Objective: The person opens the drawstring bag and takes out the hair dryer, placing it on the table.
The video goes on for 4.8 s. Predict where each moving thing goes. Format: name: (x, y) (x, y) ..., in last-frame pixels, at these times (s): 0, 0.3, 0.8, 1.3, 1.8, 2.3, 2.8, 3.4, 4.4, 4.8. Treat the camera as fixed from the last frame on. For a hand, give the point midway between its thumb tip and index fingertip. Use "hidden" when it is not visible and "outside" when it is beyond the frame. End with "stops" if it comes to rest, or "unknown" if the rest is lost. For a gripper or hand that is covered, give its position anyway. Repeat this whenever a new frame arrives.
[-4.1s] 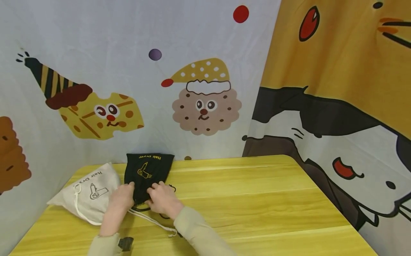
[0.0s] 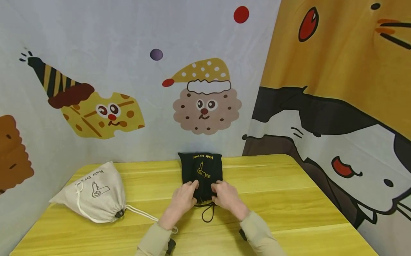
left hand: (196, 195) (195, 195) (191, 195) (191, 193) (189, 193) (188, 194) (188, 194) (186, 195) stops
right hand: (216, 197) (218, 197) (219, 197) (218, 196) (221, 195) (223, 195) (224, 194) (227, 195) (230, 194) (233, 195)

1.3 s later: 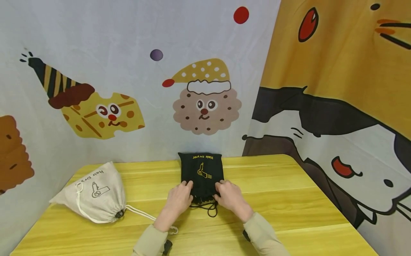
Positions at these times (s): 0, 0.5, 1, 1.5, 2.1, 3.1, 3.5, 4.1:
left hand: (192, 193) (189, 194) (188, 194) (188, 195) (186, 196) stops
right hand: (218, 196) (221, 196) (223, 195) (224, 194) (227, 195) (230, 194) (233, 195) (234, 194)

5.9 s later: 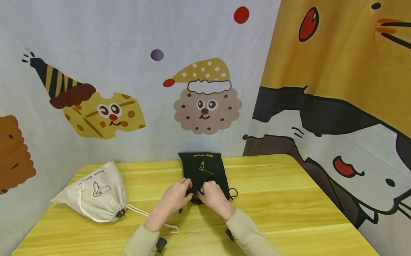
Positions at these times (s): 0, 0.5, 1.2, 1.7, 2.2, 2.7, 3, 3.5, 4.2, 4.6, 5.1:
black drawstring bag: (204, 174) (204, 174) (203, 176) (202, 179) (202, 186) (202, 187) (201, 187) (203, 188) stops
pink hair dryer with black cord: hidden hidden (204, 194) (207, 199) (220, 204) (219, 202) (221, 201) (225, 200) (227, 201) (230, 201) (231, 202)
left hand: (192, 193) (192, 193) (191, 194) (194, 197) (185, 189) (171, 180) (169, 183) (168, 187) (168, 189) stops
right hand: (203, 195) (204, 196) (207, 199) (211, 204) (221, 206) (219, 206) (220, 206) (225, 205) (228, 203) (232, 204) (235, 205)

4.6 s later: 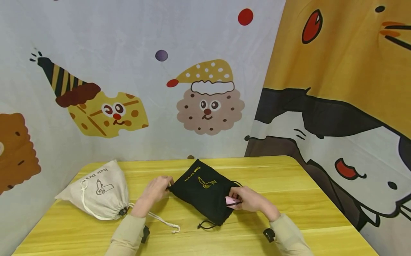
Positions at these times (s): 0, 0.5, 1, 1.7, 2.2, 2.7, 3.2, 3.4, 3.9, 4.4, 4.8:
pink hair dryer with black cord: (231, 201) (232, 202) (235, 201) (233, 200) (231, 194) (229, 188) (229, 188) (228, 189) (228, 192) (228, 194) (227, 195)
left hand: (170, 189) (169, 190) (168, 191) (187, 188) (191, 189) stops
right hand: (234, 204) (237, 205) (240, 204) (232, 204) (233, 200) (231, 193) (231, 192) (231, 192) (233, 196) (234, 199) (236, 202)

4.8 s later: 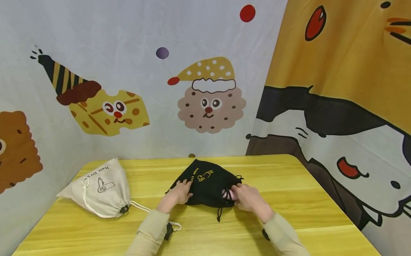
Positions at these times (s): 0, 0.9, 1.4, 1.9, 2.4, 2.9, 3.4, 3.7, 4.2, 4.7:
pink hair dryer with black cord: (228, 193) (228, 195) (228, 196) (228, 196) (228, 196) (232, 199) stops
right hand: (236, 200) (239, 201) (239, 202) (240, 202) (241, 202) (246, 202) (245, 202) (242, 204) (245, 208) (248, 208)

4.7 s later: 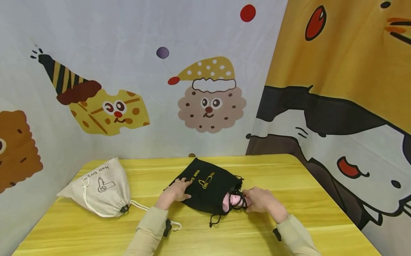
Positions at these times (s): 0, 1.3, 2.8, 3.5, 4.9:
pink hair dryer with black cord: (230, 201) (229, 199) (228, 199) (228, 201) (243, 206)
left hand: (192, 190) (201, 194) stops
right hand: (248, 208) (248, 205) (248, 206) (249, 206) (270, 212)

